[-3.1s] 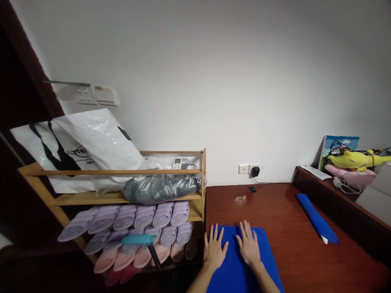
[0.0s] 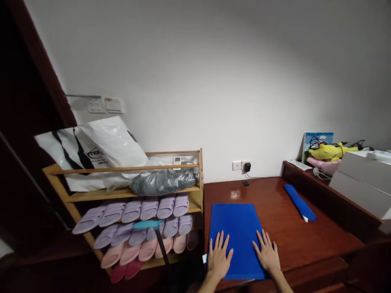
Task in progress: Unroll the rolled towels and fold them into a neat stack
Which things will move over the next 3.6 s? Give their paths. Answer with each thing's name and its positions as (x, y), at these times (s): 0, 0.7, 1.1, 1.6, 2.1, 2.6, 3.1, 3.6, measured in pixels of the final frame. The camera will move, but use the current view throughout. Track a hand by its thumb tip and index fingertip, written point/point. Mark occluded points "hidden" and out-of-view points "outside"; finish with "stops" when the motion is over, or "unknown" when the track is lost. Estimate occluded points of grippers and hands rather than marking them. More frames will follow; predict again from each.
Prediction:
folded blue towel: (236, 238) (236, 238) (236, 238) (234, 242) (234, 229) (231, 221) (226, 206) (224, 198)
left hand: (232, 249)/(229, 234) (232, 252)/(229, 236) (231, 255)/(229, 238) (230, 258)/(227, 241) (232, 253)/(229, 235) (228, 240)/(226, 226) (225, 218)/(222, 208) (222, 209)/(220, 200)
right hand: (253, 243)/(258, 231) (255, 247)/(261, 234) (255, 248)/(261, 235) (241, 248)/(247, 234) (242, 251)/(248, 236) (237, 239)/(243, 226) (232, 219)/(238, 210) (229, 210)/(234, 202)

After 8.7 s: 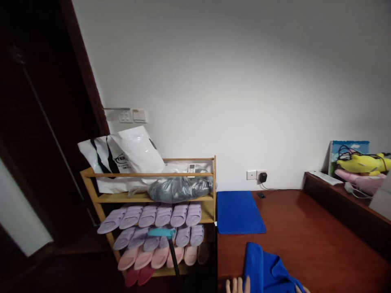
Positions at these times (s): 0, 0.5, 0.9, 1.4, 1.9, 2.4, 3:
blue towel with white tag: hidden (275, 282) (264, 273) (265, 275) (269, 274) (278, 273) (270, 278)

